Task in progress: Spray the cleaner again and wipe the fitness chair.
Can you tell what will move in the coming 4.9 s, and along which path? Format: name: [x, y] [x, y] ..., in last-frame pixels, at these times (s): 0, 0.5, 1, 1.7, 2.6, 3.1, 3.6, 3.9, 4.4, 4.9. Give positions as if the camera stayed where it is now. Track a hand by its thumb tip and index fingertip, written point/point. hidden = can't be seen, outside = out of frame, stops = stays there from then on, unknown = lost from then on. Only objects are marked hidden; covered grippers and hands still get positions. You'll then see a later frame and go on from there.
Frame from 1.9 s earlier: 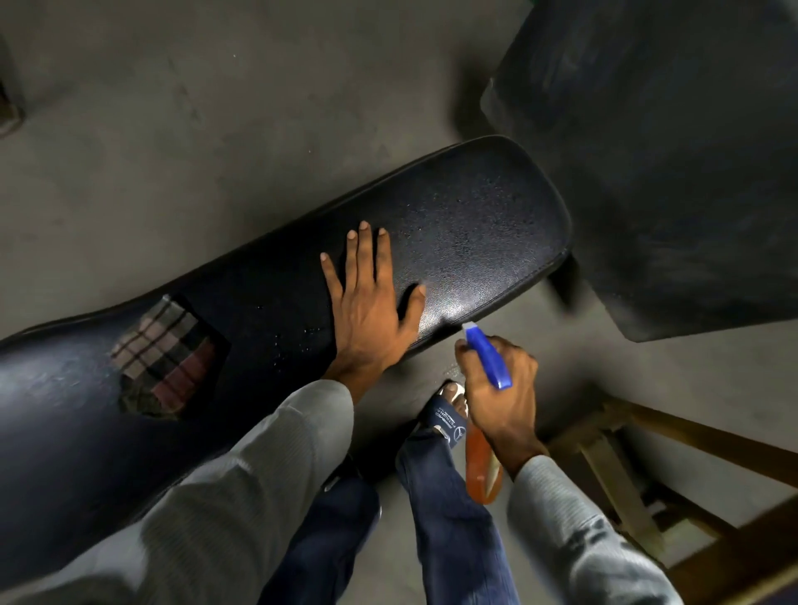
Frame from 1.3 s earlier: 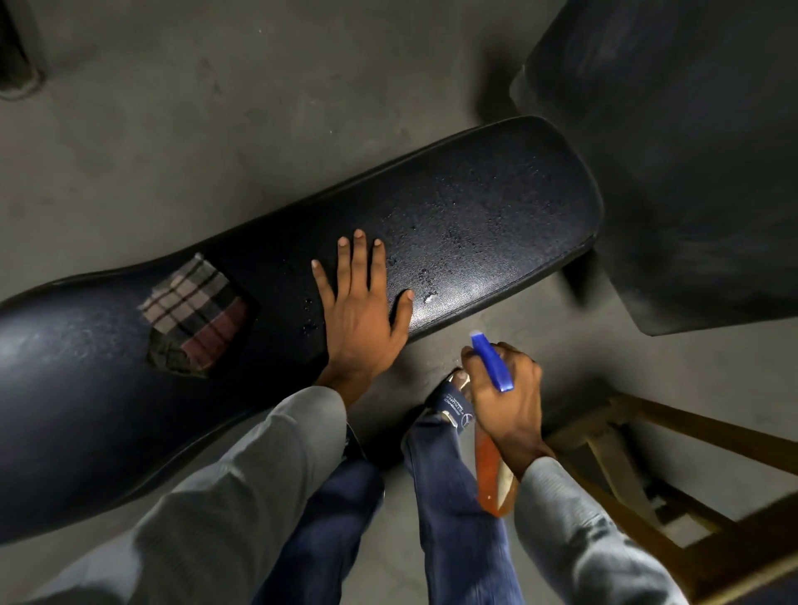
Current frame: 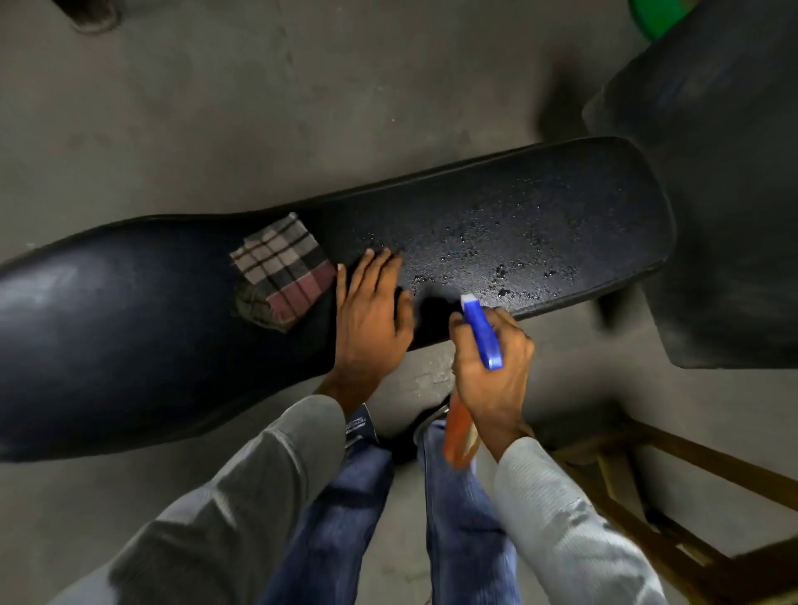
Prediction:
orange spray bottle with blue nozzle: [471, 384] [342, 300] [182, 295] [174, 313] [109, 339] stops
folded plaid rag: [282, 272] [282, 272] [282, 272] [282, 272] [278, 253] [301, 242] [336, 226] [391, 267] [400, 265] [441, 261]
left hand: [402, 295]/[394, 259] [363, 411]/[353, 346] [131, 338]/[120, 320] [136, 355]/[83, 355] [310, 289]/[268, 247] [330, 252]/[306, 220] [366, 233]/[346, 200] [418, 288]/[402, 248] [425, 288]/[413, 251] [467, 283]/[452, 247]
right hand: [460, 321]/[469, 341] [219, 257]/[243, 281] outside [28, 369]/[63, 305] [335, 268]/[322, 244] [417, 275]/[413, 242] [426, 274]/[430, 233] [462, 272]/[475, 233] [465, 272]/[476, 234] [519, 257]/[536, 220]

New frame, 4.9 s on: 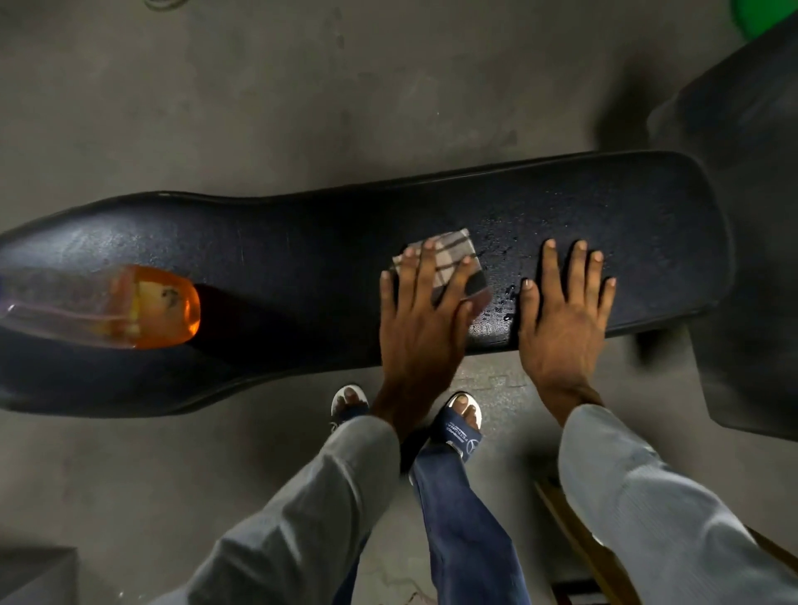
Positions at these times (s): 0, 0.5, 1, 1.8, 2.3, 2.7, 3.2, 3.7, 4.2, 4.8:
folded plaid rag: [443, 272] [471, 250] [497, 231] [490, 209] [541, 199] [619, 179] [649, 161] [685, 171] [694, 165] [714, 179]
left hand: [468, 300]/[459, 258] [496, 283]/[484, 241] [514, 262]/[509, 217] [497, 247]/[495, 207] [540, 237]/[541, 196] [615, 222]/[625, 179] [642, 199]/[656, 157] [671, 213]/[678, 176] [671, 206]/[672, 166] [684, 225]/[693, 179]
right hand: [533, 278]/[560, 239] [535, 277]/[560, 239] [538, 278]/[562, 239] [586, 278]/[617, 244] [587, 276]/[619, 243] [587, 278]/[617, 244] [587, 275]/[614, 246] [654, 274]/[693, 247] [653, 274]/[711, 256] [680, 279]/[721, 264]

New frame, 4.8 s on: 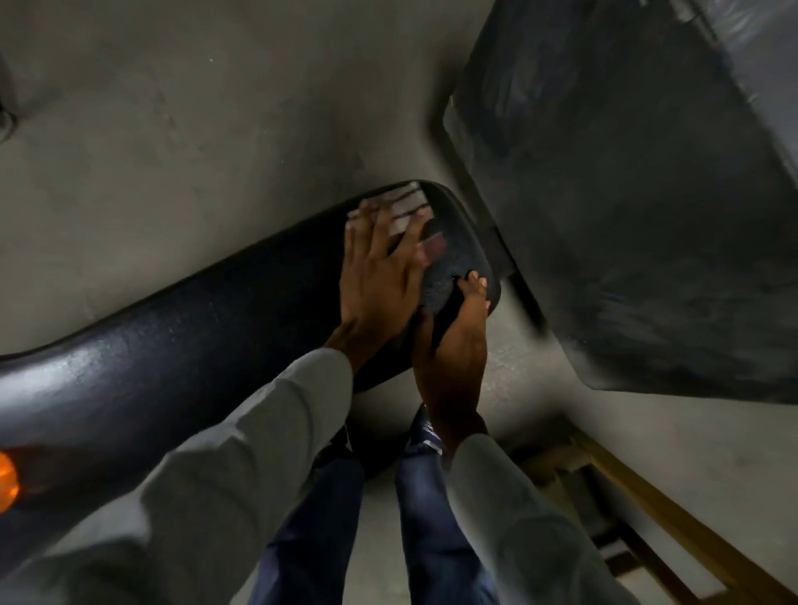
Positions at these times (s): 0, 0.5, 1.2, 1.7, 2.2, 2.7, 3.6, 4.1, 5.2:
folded plaid rag: [399, 223] [397, 272] [378, 288] [269, 352] [152, 396] [140, 423] [188, 323] [245, 311] [308, 271]
left hand: [424, 253]/[420, 209] [420, 303]/[417, 262] [404, 322]/[396, 278] [302, 374]/[282, 335] [188, 409]/[155, 380] [173, 434]/[138, 413] [221, 340]/[193, 310] [192, 350]/[170, 315] [258, 324]/[241, 286]
right hand: [430, 307]/[466, 280] [467, 315]/[472, 283] [450, 311]/[459, 295] [384, 354]/[385, 319] [382, 355]/[383, 320] [385, 354]/[385, 320] [387, 357]/[385, 322] [222, 350]/[207, 296] [298, 278]/[300, 231]

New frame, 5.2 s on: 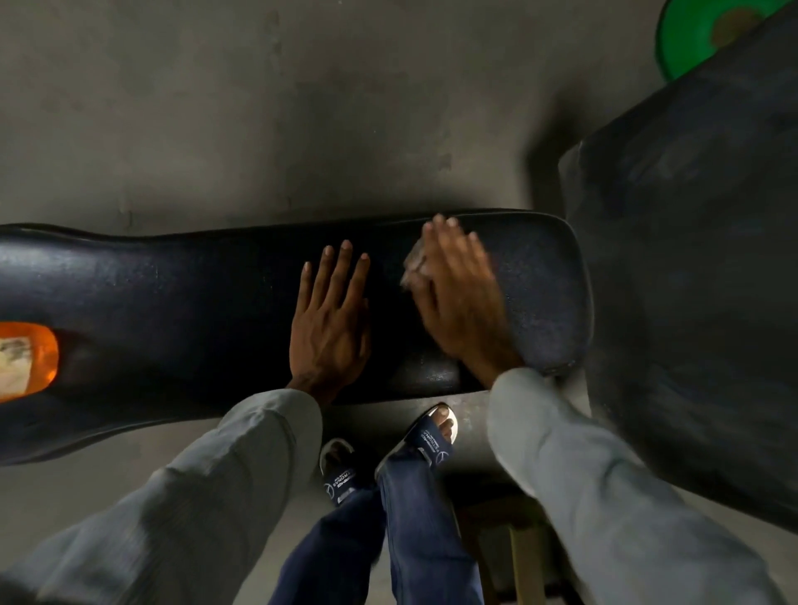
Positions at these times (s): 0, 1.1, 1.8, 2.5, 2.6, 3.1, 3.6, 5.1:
folded plaid rag: [430, 264] [462, 303] [209, 302] [259, 339] [227, 321] [269, 349] [305, 311] [139, 283]
left hand: [365, 298]/[358, 254] [365, 299]/[358, 253] [162, 333]/[147, 294] [170, 332]/[150, 296] [172, 332]/[148, 296] [164, 333]/[147, 297] [170, 334]/[151, 298] outside
right hand: [421, 269]/[436, 223] [451, 303]/[491, 275] [181, 313]/[204, 261] [242, 347]/[266, 301] [212, 333]/[222, 280] [253, 352]/[286, 310] [291, 311]/[335, 280] [138, 327]/[145, 270]

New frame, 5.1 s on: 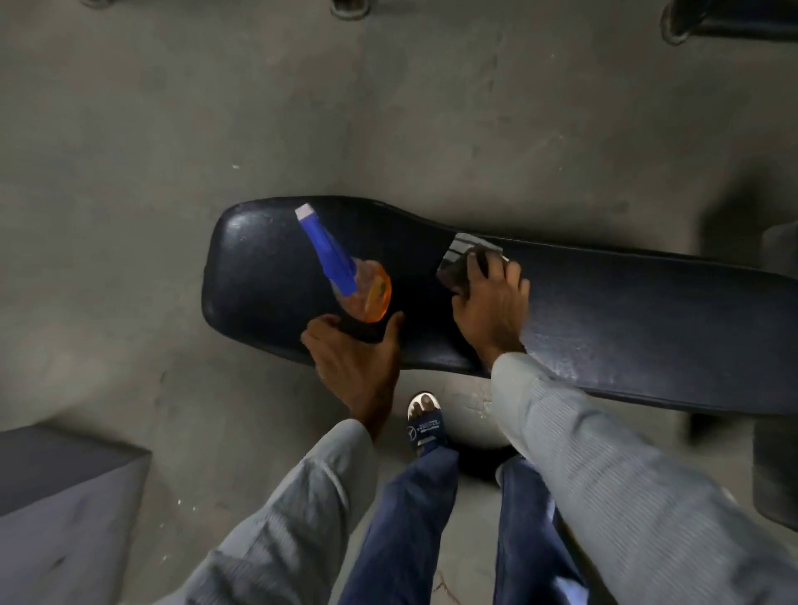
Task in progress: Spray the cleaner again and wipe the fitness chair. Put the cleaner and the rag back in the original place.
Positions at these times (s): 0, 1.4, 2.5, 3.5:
orange spray bottle with blue nozzle: [349, 274] [584, 360] outside outside
folded plaid rag: [471, 262] [666, 430] outside outside
left hand: [398, 315]/[343, 322] [599, 420]/[570, 407] outside outside
right hand: [461, 294]/[475, 254] [689, 443]/[685, 435] outside outside

